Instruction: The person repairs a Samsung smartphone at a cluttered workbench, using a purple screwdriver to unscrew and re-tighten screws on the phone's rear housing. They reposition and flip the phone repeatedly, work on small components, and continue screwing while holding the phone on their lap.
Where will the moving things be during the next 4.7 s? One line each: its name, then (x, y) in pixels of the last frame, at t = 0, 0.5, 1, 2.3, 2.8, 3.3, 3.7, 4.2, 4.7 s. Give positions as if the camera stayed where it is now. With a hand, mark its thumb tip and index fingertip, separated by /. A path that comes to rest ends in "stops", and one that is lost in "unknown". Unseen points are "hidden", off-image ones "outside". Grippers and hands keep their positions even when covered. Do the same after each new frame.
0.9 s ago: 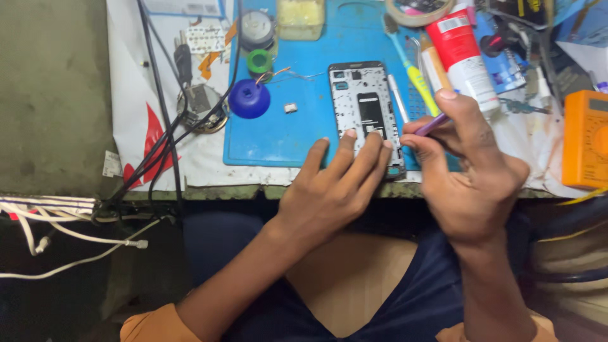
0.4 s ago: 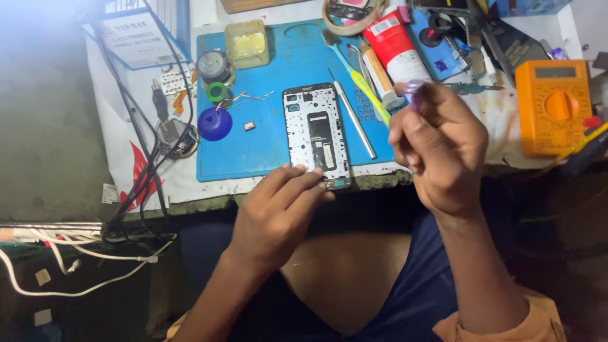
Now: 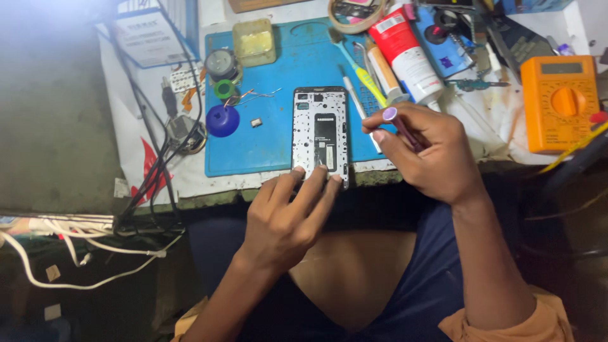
Samsung smartphone with exposed frame: (320, 139) (306, 185) (305, 196) (313, 213) (310, 224) (295, 235) (305, 239) (316, 227) (322, 237)
purple screwdriver: (407, 133) (365, 184) (364, 211) (410, 221) (414, 227) (393, 246) (421, 246) (387, 137) (347, 91)
left hand: (322, 197)/(334, 170) (270, 223)/(263, 214) (296, 229)/(280, 209) (297, 248)/(274, 239) (303, 254)/(283, 236) (305, 260)/(293, 248) (298, 283)/(276, 181) (332, 248)/(328, 215) (338, 252)/(338, 236)
right hand: (375, 136)/(369, 125) (353, 172)/(337, 163) (338, 196)/(332, 173) (358, 219)/(356, 203) (349, 238)/(349, 219) (337, 251)/(336, 238) (375, 253)/(360, 241) (380, 148)/(369, 114) (372, 108)/(362, 97)

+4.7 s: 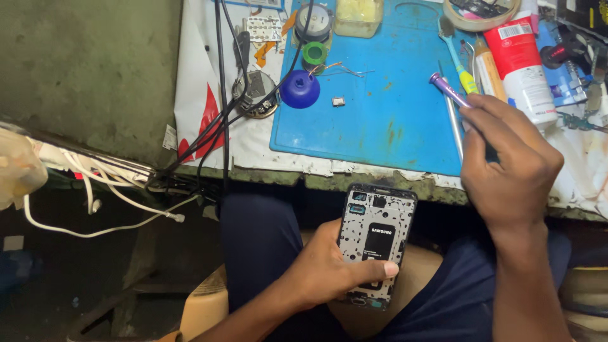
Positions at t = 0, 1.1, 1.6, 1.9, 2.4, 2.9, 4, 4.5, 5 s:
Samsung smartphone with exposed frame: (374, 247) (371, 270) (361, 273) (358, 279) outside outside (369, 280) (372, 287) (352, 279)
purple screwdriver: (458, 99) (457, 103) (454, 106) (452, 112) (452, 112) (452, 112) (452, 112) hidden hidden
silver precision knife: (454, 124) (454, 124) (454, 124) (454, 124) (454, 124) (454, 124) (459, 329) (442, 326) outside
left hand: (393, 269)/(390, 250) (383, 243)/(386, 246) (368, 226)/(370, 235) (353, 216)/(357, 241) (372, 309)/(368, 320) (395, 328)/(394, 322) (351, 262)/(341, 217) (369, 289)/(346, 231) (358, 257)/(341, 207)
right hand: (475, 125)/(471, 110) (461, 132)/(462, 123) (467, 132)/(470, 122) (470, 184)/(476, 173) (488, 136)/(481, 122) (479, 124)/(481, 113) outside/(459, 297) outside/(444, 313) outside/(445, 322)

